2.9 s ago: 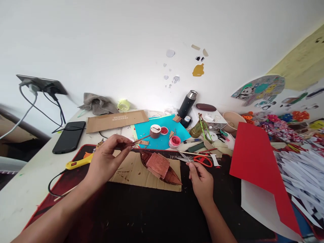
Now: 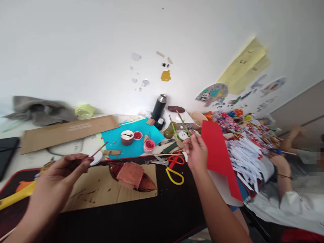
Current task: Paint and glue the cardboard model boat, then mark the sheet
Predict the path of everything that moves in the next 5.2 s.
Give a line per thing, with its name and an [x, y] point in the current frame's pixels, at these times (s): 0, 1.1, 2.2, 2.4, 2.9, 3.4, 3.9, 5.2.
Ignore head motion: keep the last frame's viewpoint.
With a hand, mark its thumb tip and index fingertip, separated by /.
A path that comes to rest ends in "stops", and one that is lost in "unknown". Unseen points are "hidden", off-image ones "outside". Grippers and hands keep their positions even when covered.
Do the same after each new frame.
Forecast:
thin red-painted wooden stick: [91, 157] [92, 159] [95, 159] [95, 160] [96, 162] [99, 161] stops
green-handled paintbrush: [185, 128] [128, 161] [124, 163] [133, 156] [129, 159] [125, 164] [131, 161] [140, 154]
left hand: [93, 159]/[87, 160] [88, 163]/[87, 164] [92, 165]/[90, 166] [91, 165]/[91, 166] [90, 166]/[95, 167] [92, 168]/[101, 167] [92, 171]/[103, 167] [91, 171]/[99, 168]
right hand: [192, 133]/[189, 133] [151, 162]/[137, 165] [143, 162]/[133, 166] [150, 157]/[139, 161] [147, 160]/[136, 164] [145, 162]/[134, 167] [148, 159]/[137, 164] [156, 151]/[147, 156]

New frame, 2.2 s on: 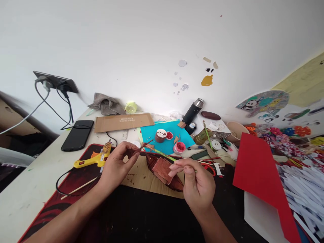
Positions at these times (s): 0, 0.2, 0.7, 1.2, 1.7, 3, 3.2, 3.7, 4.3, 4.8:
green-handled paintbrush: [168, 157] [175, 153] [172, 155] [168, 158] [173, 157] [179, 153] [180, 153] [174, 154] [177, 154] [175, 156]
left hand: [139, 151]/[137, 152] [138, 151]/[138, 152] [138, 152]/[141, 154] [138, 154]/[144, 155] [137, 157]/[145, 156] [137, 156]/[144, 156] [138, 155]/[144, 155] [138, 157]/[144, 157] [138, 155]/[143, 156] [138, 147]/[133, 147]
right hand: [187, 161]/[177, 162] [194, 158]/[182, 159] [190, 160]/[179, 161] [189, 161]/[177, 163] [191, 159]/[180, 161] [196, 154]/[186, 157] [199, 154]/[187, 157] [193, 156]/[182, 159] [191, 155]/[181, 157] [193, 160]/[182, 161]

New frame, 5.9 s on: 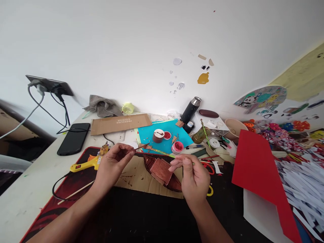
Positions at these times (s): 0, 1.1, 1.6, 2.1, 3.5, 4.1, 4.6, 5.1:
green-handled paintbrush: [169, 155] [164, 157] [168, 155] [172, 155] [170, 158] [158, 163] [162, 160] [165, 161]
right hand: [187, 157]/[176, 159] [182, 159]/[172, 161] [184, 157]/[174, 160] [188, 158]/[177, 160] [189, 162]/[178, 162] [174, 167]/[164, 168] [178, 164]/[168, 165] [183, 163]/[173, 164]

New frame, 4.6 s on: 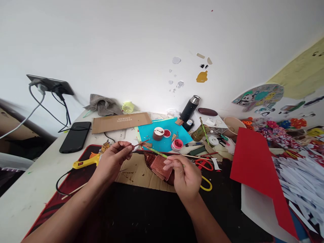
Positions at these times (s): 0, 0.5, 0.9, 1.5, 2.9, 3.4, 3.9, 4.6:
green-handled paintbrush: [163, 155] [166, 156] [170, 156] [170, 153] [164, 155] [173, 152] [174, 152] [166, 155]
left hand: [134, 146]/[130, 146] [133, 150]/[135, 150] [135, 153]/[140, 153] [132, 154]/[139, 153] [133, 146]/[130, 146] [133, 146]/[129, 145] [134, 146]/[130, 145] [134, 149]/[132, 149]
right hand: [178, 159]/[168, 160] [183, 158]/[173, 159] [186, 158]/[176, 159] [187, 153]/[176, 156] [180, 158]/[170, 159] [189, 156]/[179, 157] [189, 155]/[179, 156] [182, 156]/[172, 158]

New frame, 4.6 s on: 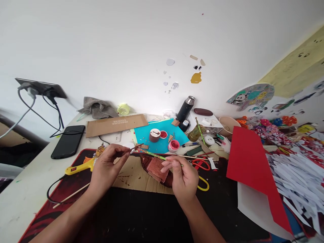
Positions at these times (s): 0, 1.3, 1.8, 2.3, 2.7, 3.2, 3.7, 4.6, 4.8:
green-handled paintbrush: [160, 157] [207, 133] [204, 132] [202, 133] stops
right hand: [177, 158]/[168, 160] [217, 140]/[210, 135] [208, 140]/[202, 134] [206, 142]/[202, 134] [207, 143]/[204, 135] [212, 144]/[212, 138] [207, 159]/[204, 158] [198, 168]/[195, 167] [198, 169]/[195, 167]

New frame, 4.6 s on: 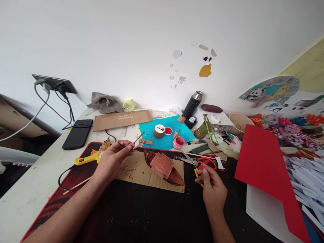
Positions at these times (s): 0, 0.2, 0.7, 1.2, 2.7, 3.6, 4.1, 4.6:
thin red-painted wooden stick: [134, 142] [134, 143] [138, 157] [140, 163] [139, 162] stops
reddish-brown cardboard model boat: [163, 167] [163, 167] [163, 167] [163, 167] [163, 167] [163, 165] [162, 159] [163, 160]
left hand: [132, 145]/[130, 145] [133, 147]/[129, 146] [137, 159]/[132, 158] [139, 166]/[135, 165] [141, 164]/[135, 164] stops
right hand: [204, 167]/[201, 166] [203, 167]/[200, 166] [203, 167]/[199, 166] [202, 167]/[198, 165] [200, 167]/[198, 165] [178, 180]/[178, 171] [179, 169]/[178, 160] [196, 173]/[191, 174]

